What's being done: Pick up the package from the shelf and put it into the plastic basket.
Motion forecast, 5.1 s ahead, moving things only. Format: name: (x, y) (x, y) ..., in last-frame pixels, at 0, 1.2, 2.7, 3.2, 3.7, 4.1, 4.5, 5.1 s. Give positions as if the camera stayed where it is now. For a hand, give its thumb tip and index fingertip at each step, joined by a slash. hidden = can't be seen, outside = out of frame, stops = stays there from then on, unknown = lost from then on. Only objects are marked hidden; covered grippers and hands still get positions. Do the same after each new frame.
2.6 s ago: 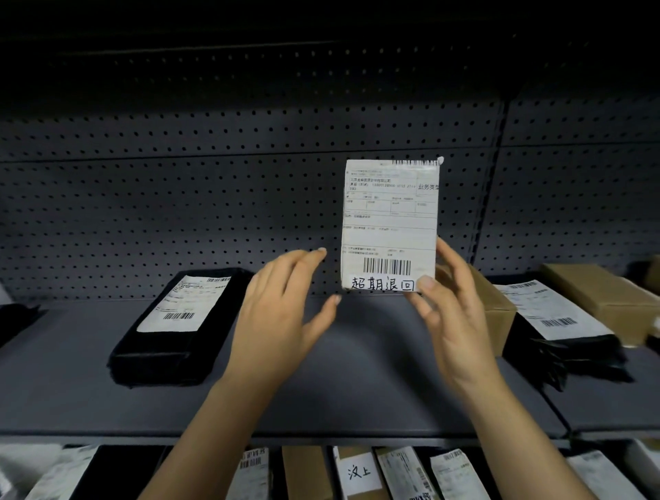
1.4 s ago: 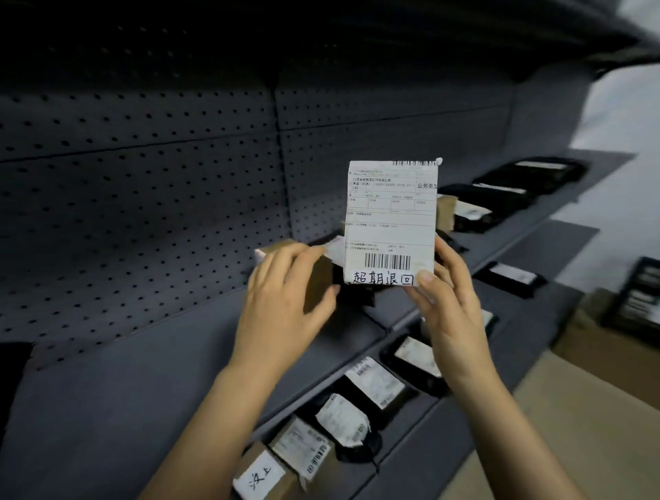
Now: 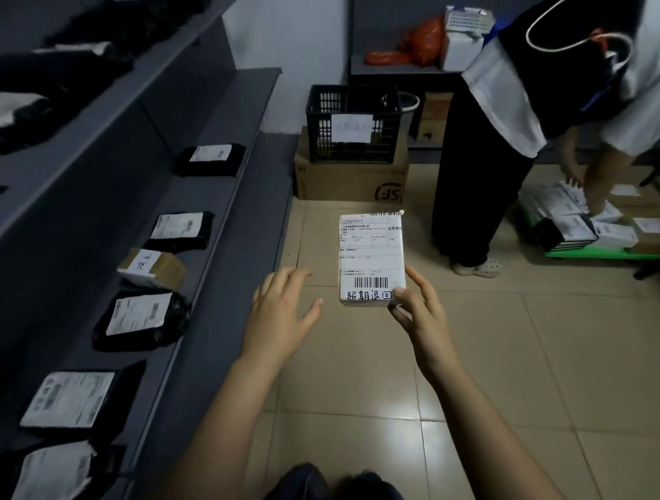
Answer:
small cardboard box with white shipping label: (371, 259) (357, 55) (342, 104) (339, 130) (338, 141) stops
left hand: (317, 300)/(306, 276) (327, 70)/(323, 59) (334, 99)/(332, 100) (338, 130)/(335, 131) (329, 137)/(326, 134) (329, 141)/(328, 135) (329, 140)/(329, 135) (330, 125)/(330, 122)
right hand: (395, 291)/(399, 265) (368, 67)/(372, 60) (349, 104)/(351, 107) (344, 131)/(347, 137) (344, 142)/(347, 146) (344, 143)/(349, 147) (345, 144)/(350, 148) (346, 132)/(347, 134)

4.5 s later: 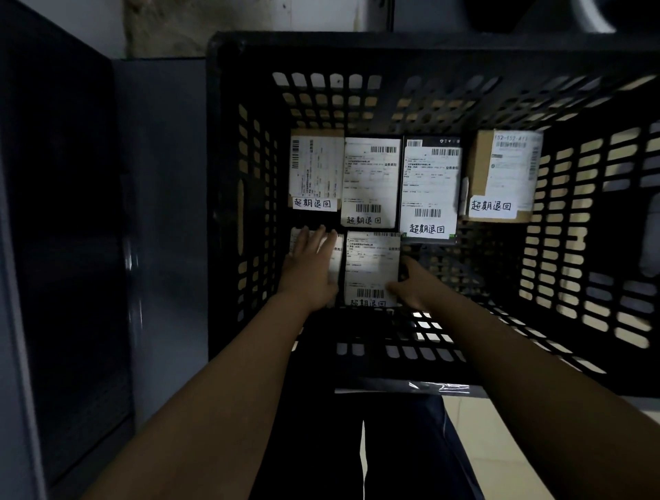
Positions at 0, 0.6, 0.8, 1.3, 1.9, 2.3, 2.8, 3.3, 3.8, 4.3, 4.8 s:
left hand: (333, 281)/(330, 227) (333, 268)/(335, 226) (326, 282)/(330, 239) unknown
right hand: (386, 284)/(398, 262) (395, 283)/(397, 258) (400, 277)/(396, 239) unknown

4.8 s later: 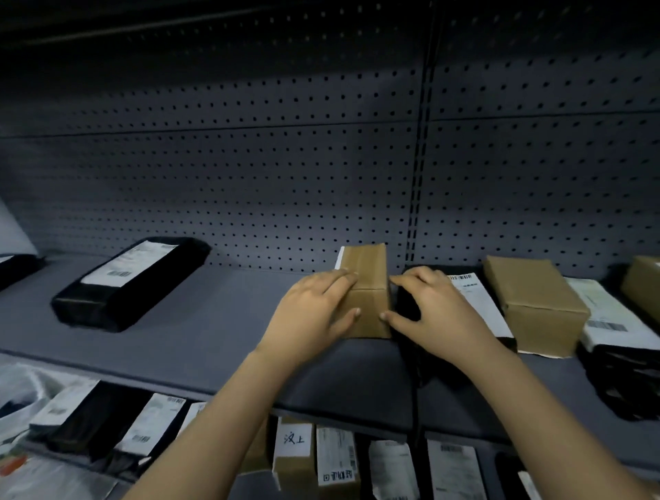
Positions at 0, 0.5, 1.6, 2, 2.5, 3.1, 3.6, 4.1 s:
small cardboard box with white shipping label: (363, 289) (323, 287) (270, 283) (249, 278) (242, 285) (222, 232) (223, 206) (304, 221)
left hand: (358, 310)/(352, 278) (300, 313)/(298, 261) (249, 299)/(253, 260) (219, 296)/(216, 264) (217, 312)/(211, 286) (204, 281)/(175, 235) (198, 264)/(161, 212) (249, 267)/(246, 231)
right hand: (379, 310)/(387, 273) (325, 307)/(327, 271) (266, 299)/(274, 260) (244, 309)/(262, 268) (233, 306)/(245, 267) (214, 265)/(232, 233) (214, 259)/(232, 210) (279, 276)/(325, 223)

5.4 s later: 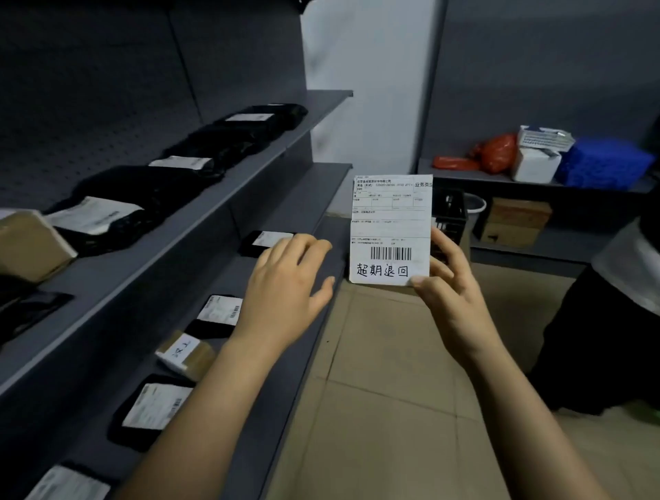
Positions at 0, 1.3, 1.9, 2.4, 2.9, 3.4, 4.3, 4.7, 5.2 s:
small cardboard box with white shipping label: (391, 230) (438, 194) (441, 167) (430, 169) (421, 214) (417, 229) stops
left hand: (326, 278)/(323, 248) (407, 210)/(408, 199) (418, 174)/(420, 168) (410, 172)/(412, 167) (407, 216)/(407, 214) (405, 233)/(405, 230) (412, 231)/(409, 227) stops
right hand: (414, 284)/(423, 228) (443, 206)/(450, 197) (447, 174)/(451, 169) (435, 174)/(439, 172) (427, 217)/(430, 219) (425, 231)/(427, 235) (419, 231)/(422, 234) stops

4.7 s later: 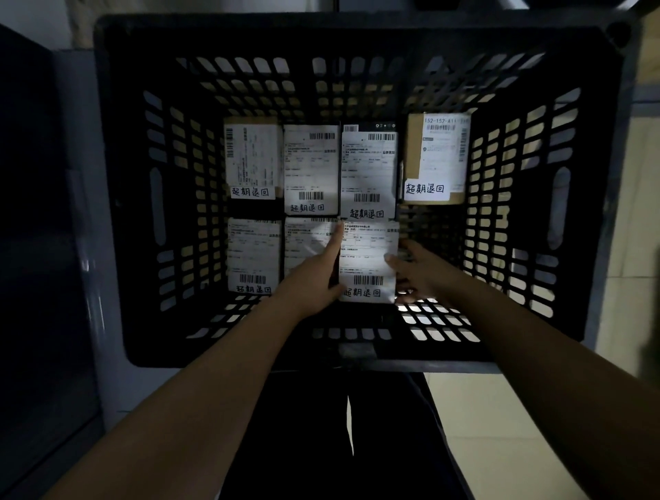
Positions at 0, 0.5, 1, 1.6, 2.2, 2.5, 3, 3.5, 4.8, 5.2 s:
small cardboard box with white shipping label: (368, 261) (368, 258) (369, 197) (386, 148) (417, 144) (417, 144) hidden hidden hidden hidden
left hand: (349, 287)/(340, 219) (350, 286)/(338, 216) (354, 231)/(334, 166) (366, 202)/(360, 153) (248, 253)/(267, 176) unknown
right hand: (383, 256)/(385, 244) (385, 250)/(381, 246) (390, 216)/(396, 189) (404, 188)/(414, 154) (388, 239)/(370, 150) unknown

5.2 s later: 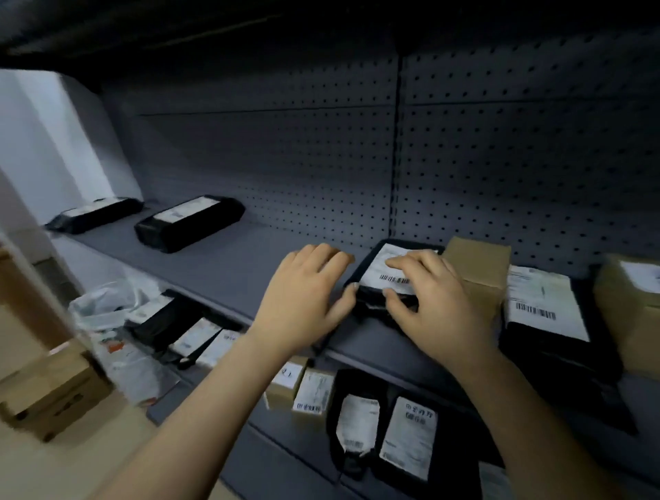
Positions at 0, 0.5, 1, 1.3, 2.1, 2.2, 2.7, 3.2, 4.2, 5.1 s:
black plastic mailer with white label: (390, 273) (391, 272) (385, 262) (377, 195) (355, 189) (352, 210) (349, 263) (344, 259) stops
brown cardboard box with handwritten note: (477, 273) (477, 273) (477, 273) (477, 273) (477, 273) (477, 273) (477, 273) (477, 273) (459, 236) (449, 206)
left hand: (350, 284)/(343, 264) (374, 276)/(375, 252) (369, 286)/(367, 250) (358, 253)/(344, 203) (346, 236)/(331, 192) (344, 243)/(334, 206) (344, 279)/(341, 256) (376, 260)/(381, 228) (454, 245)/(432, 232) (401, 230)/(417, 224)
right hand: (388, 291)/(388, 268) (404, 288)/(423, 281) (397, 289)/(407, 281) (391, 256)/(409, 232) (378, 244)/(392, 218) (374, 251)/(383, 230) (369, 287)/(374, 280) (429, 286)/(441, 269) (470, 283)/(479, 243) (450, 249)/(476, 219)

